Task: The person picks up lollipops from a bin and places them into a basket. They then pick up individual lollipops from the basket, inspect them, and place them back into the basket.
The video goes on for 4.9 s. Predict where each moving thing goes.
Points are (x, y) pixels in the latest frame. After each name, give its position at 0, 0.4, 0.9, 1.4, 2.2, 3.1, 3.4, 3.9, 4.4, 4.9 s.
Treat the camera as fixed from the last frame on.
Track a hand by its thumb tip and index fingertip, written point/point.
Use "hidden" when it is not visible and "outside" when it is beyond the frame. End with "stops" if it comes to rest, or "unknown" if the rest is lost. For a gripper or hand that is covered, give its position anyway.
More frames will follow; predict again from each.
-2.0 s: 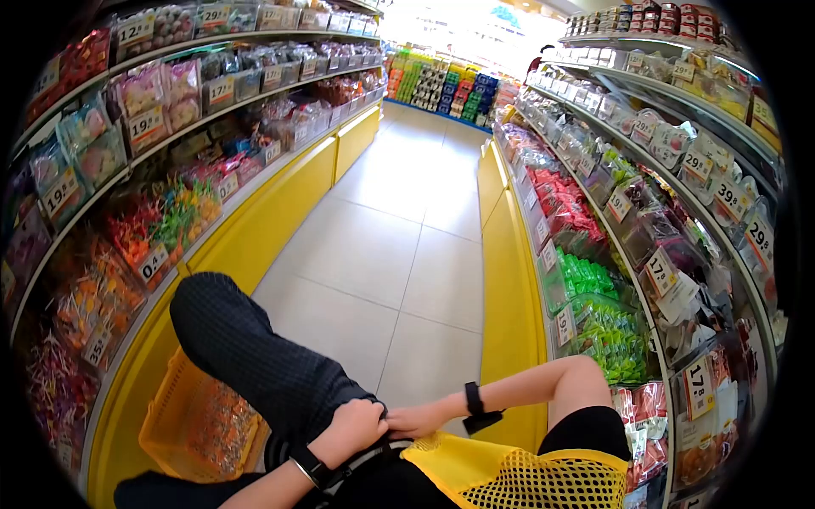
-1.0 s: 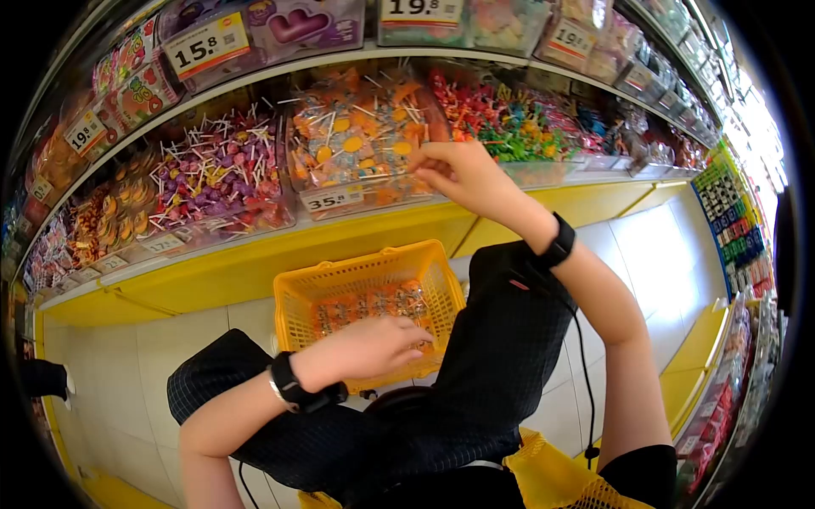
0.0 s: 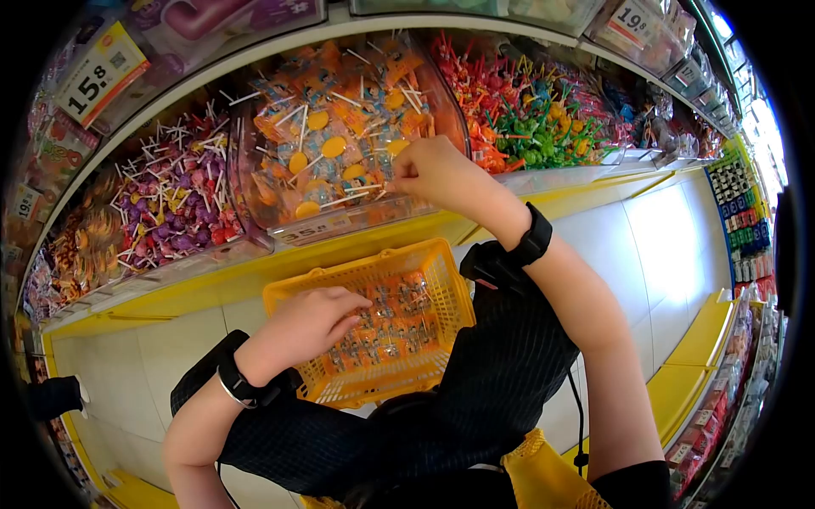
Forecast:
orange lollipop in cartoon wrapper: hidden (401, 140) (406, 341) (343, 310) (370, 336) (364, 302) (373, 300) (377, 299) (369, 302) (375, 296)
left hand: (356, 319)/(368, 301) (352, 305)/(366, 289) (350, 324)/(357, 317) (341, 304)/(351, 301) (355, 338)/(385, 324) (348, 297)/(351, 279) (358, 293)/(360, 283) (367, 295)/(366, 280) (364, 297)/(365, 289) (356, 291)/(351, 290)
right hand: (392, 184)/(403, 180) (402, 130)/(409, 134) (478, 349)/(485, 337) (530, 420)/(523, 417) (525, 336)/(526, 329) (373, 295)/(375, 285) (383, 292)/(388, 285) (379, 283)/(386, 282) (377, 288)/(382, 282) (360, 280)/(371, 275)

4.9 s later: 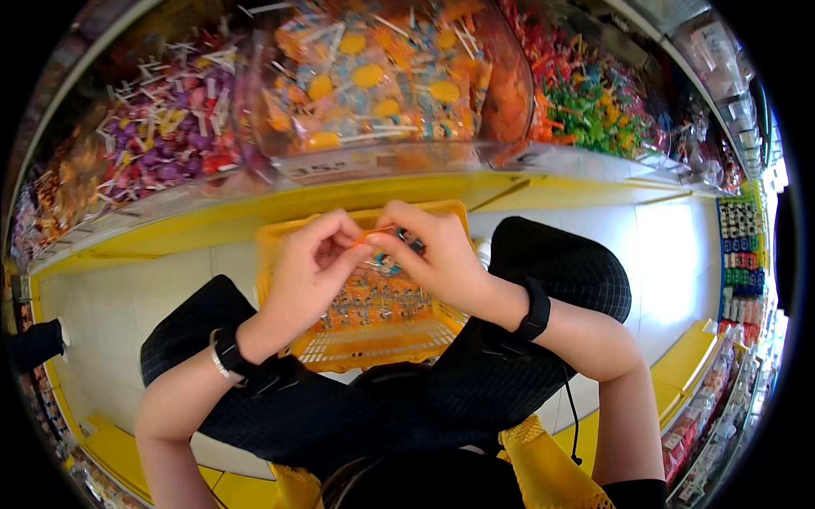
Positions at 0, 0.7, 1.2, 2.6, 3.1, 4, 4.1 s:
orange lollipop in cartoon wrapper: (385, 249) (357, 240) (363, 242) (365, 267) (359, 264) stops
left hand: (359, 240)/(353, 237) (360, 248)/(357, 236) (369, 257)/(358, 236) (355, 249)/(343, 246) (349, 249)/(337, 251) (349, 241)/(337, 238) (350, 239)/(339, 236)
right hand: (368, 226)/(383, 221) (368, 217)/(373, 230) (371, 233)/(385, 228) (364, 234)/(379, 240) (359, 237)/(371, 241) (361, 236)/(377, 242) (362, 234)/(378, 240)

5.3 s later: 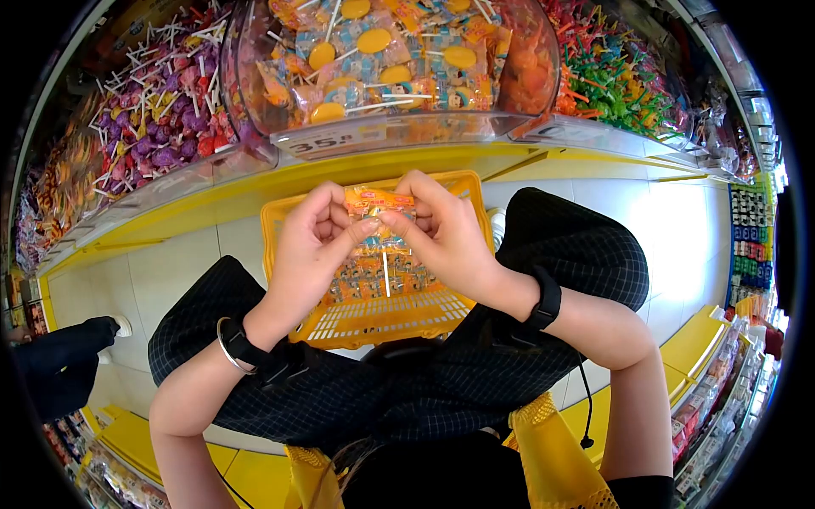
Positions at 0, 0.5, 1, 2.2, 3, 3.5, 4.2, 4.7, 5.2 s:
orange lollipop in cartoon wrapper: (381, 218) (393, 214) (425, 226) (428, 229) hidden hidden hidden hidden hidden
orange lollipop in cartoon wrapper: hidden hidden hidden hidden hidden hidden hidden (403, 55) (328, 79)
left hand: (376, 223)/(364, 212) (377, 228)/(367, 200) (409, 240)/(414, 228) (432, 232)/(431, 219) (415, 240)/(411, 226) (413, 239)/(413, 224) (357, 272)/(373, 252) (347, 269)/(355, 255) (339, 214)/(365, 214)
right hand: (387, 213)/(405, 205) (392, 203)/(410, 196) (432, 219)/(443, 215) (522, 260)/(529, 236) (512, 268)/(517, 238) (510, 264)/(516, 236) (427, 68)/(414, 48) (392, 72)/(377, 29) (374, 65)/(357, 44)

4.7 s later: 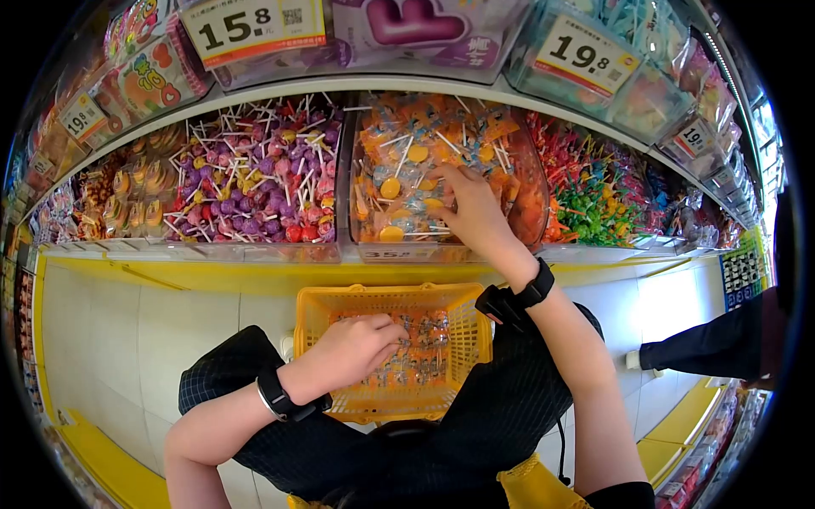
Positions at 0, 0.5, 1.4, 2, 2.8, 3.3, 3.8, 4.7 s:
orange lollipop in cartoon wrapper: (448, 199) (421, 222) (404, 315) (402, 306) (415, 316) (417, 315) (408, 309) (404, 308)
left hand: (393, 344)/(399, 335) (401, 303)/(413, 306) (406, 302)/(405, 303) (396, 296)/(397, 292) (406, 310)/(405, 299) (408, 309)/(407, 301) (407, 304)/(407, 289) (398, 303)/(397, 286)
right hand: (439, 209)/(434, 177) (447, 219)/(442, 207) (410, 307)/(419, 298) (414, 296)/(425, 292) (424, 306)/(434, 300) (427, 308)/(430, 292) (492, 238)/(525, 163) (720, 344)/(722, 270)

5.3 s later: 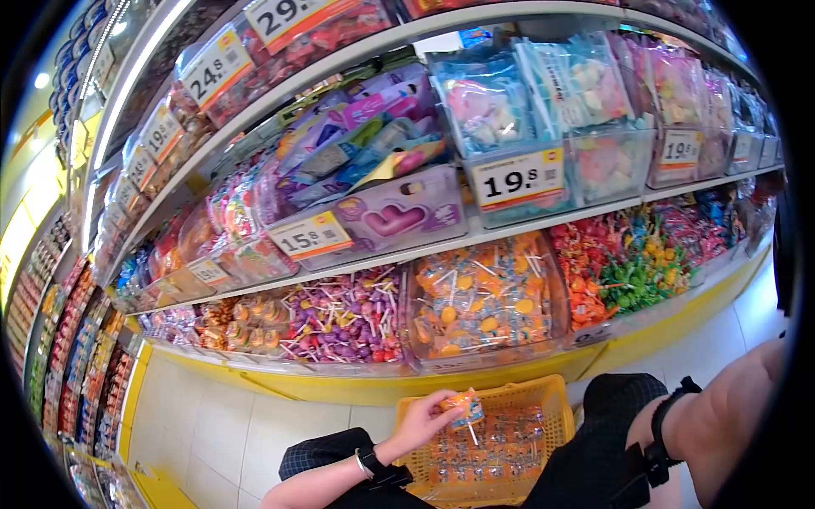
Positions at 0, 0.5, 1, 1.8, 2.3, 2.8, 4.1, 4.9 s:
orange lollipop in cartoon wrapper: (463, 408) (468, 415) (478, 411) (468, 421) (468, 424) (469, 417) (462, 421) (451, 406)
left hand: (458, 407)/(459, 395) (466, 412)/(466, 399) (471, 411)/(472, 400) (465, 418)/(464, 406) (465, 422)/(467, 415) (467, 417)/(464, 404) (464, 420)/(464, 406) (443, 408)/(447, 393)

